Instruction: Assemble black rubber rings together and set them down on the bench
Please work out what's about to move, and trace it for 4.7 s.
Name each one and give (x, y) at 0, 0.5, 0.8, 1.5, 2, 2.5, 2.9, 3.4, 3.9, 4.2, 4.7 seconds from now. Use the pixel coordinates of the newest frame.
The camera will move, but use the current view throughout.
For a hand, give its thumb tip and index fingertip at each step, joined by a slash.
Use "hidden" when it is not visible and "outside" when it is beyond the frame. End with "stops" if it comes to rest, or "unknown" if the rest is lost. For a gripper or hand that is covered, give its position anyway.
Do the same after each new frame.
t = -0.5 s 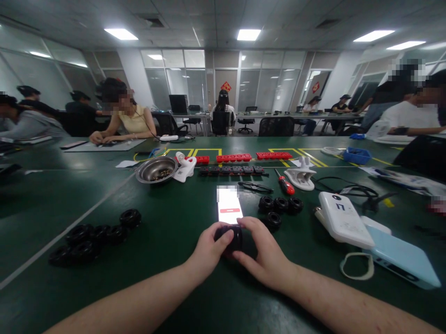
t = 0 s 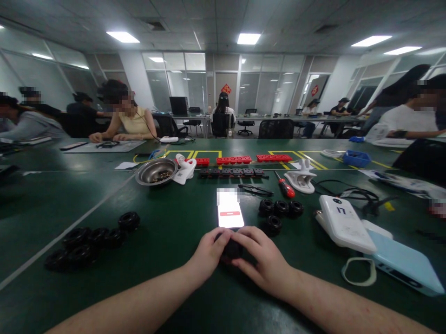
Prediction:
black rubber ring assembly: (233, 249) (233, 244) (232, 243) (233, 245) (237, 252) (240, 329) (233, 296) (234, 299) (234, 296) (236, 293) (236, 314)
left hand: (232, 230)/(237, 238) (239, 244)/(238, 235) (237, 238)/(236, 237) (237, 236)/(238, 236) (240, 254)/(240, 243) outside/(248, 301) (247, 325)/(242, 280) (246, 333)/(242, 276) (245, 325)/(242, 279) (244, 311)/(242, 277) outside/(245, 293)
right hand: (238, 260)/(229, 234) (237, 256)/(235, 233) (240, 258)/(235, 228) (241, 261)/(233, 233) (244, 265)/(237, 243) (258, 314)/(245, 302) (247, 318)/(242, 274) (247, 308)/(256, 308) (249, 299)/(250, 295) (249, 317)/(242, 283) (249, 303)/(256, 315)

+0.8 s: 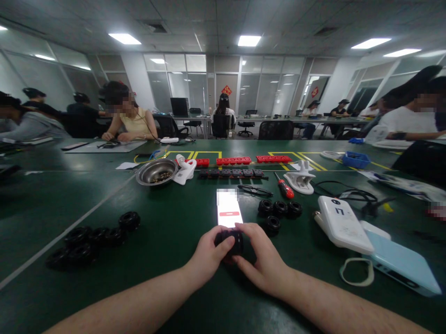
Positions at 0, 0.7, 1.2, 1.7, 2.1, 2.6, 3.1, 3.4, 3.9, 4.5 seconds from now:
black rubber ring assembly: (231, 242) (231, 244) (235, 252) (237, 327) (231, 294) (232, 297) (232, 294) (233, 292) (233, 312) (233, 301)
left hand: (235, 237)/(235, 236) (236, 236)/(236, 236) (238, 253)/(239, 243) outside/(245, 299) (244, 323)/(240, 279) (243, 330)/(240, 275) (243, 323)/(240, 278) (242, 309)/(240, 276) outside/(243, 291) (241, 327)/(242, 285)
right hand: (238, 257)/(233, 228) (239, 261)/(232, 232) (242, 264)/(235, 242) (255, 311)/(242, 300) (245, 316)/(240, 273) (244, 306)/(253, 306) (246, 297)/(248, 293) (246, 315)/(240, 281) (246, 301)/(254, 314) (254, 299)/(247, 288)

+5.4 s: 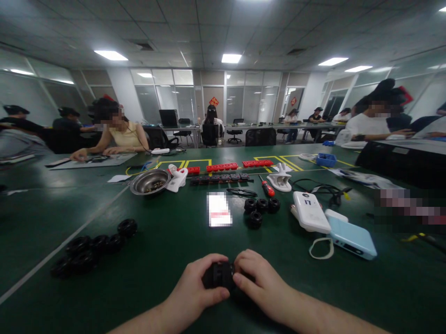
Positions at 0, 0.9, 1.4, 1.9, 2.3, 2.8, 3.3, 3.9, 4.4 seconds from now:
left hand: (230, 289)/(229, 261) (228, 283)/(228, 263) (230, 294)/(229, 262) (228, 293)/(228, 263) (229, 289)/(229, 263) (229, 291)/(228, 261) (227, 290)/(228, 257) (225, 287)/(226, 253) (226, 282)/(226, 258)
right hand: (232, 277)/(235, 280) (231, 297)/(229, 264) (231, 287)/(237, 283) (233, 273)/(241, 284) (233, 290)/(232, 265) (230, 287)/(236, 280) (233, 270)/(238, 279) (234, 267)/(236, 273) (232, 289)/(232, 265)

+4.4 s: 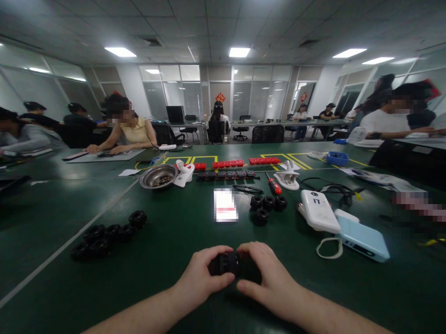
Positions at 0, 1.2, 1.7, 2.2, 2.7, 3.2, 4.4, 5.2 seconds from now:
black rubber ring assembly: (226, 264) (228, 268) (229, 270) (227, 269) (225, 260) (225, 262) (225, 248) (228, 255)
left hand: (233, 274)/(233, 251) (236, 284)/(237, 256) (238, 288)/(237, 257) (235, 289)/(236, 256) (230, 270)/(231, 246) (233, 280)/(228, 250) (221, 250)/(219, 231) (223, 254)/(226, 244)

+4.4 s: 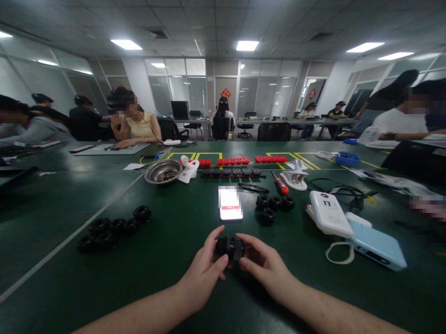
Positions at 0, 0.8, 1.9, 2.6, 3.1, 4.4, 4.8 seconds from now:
black rubber ring assembly: (231, 249) (235, 256) (235, 258) (237, 257) (237, 263) (240, 259) (236, 263)
left hand: (227, 250)/(225, 230) (230, 256)/(232, 244) (233, 259)/(231, 242) (236, 258)/(231, 254) (229, 248)/(229, 264) (235, 267)/(235, 249) (237, 267)/(237, 250)
right hand: (241, 261)/(235, 238) (242, 264)/(241, 242) (249, 271)/(234, 259) (239, 270)/(238, 246) (243, 274)/(236, 255) (245, 275)/(238, 240) (246, 285)/(233, 248)

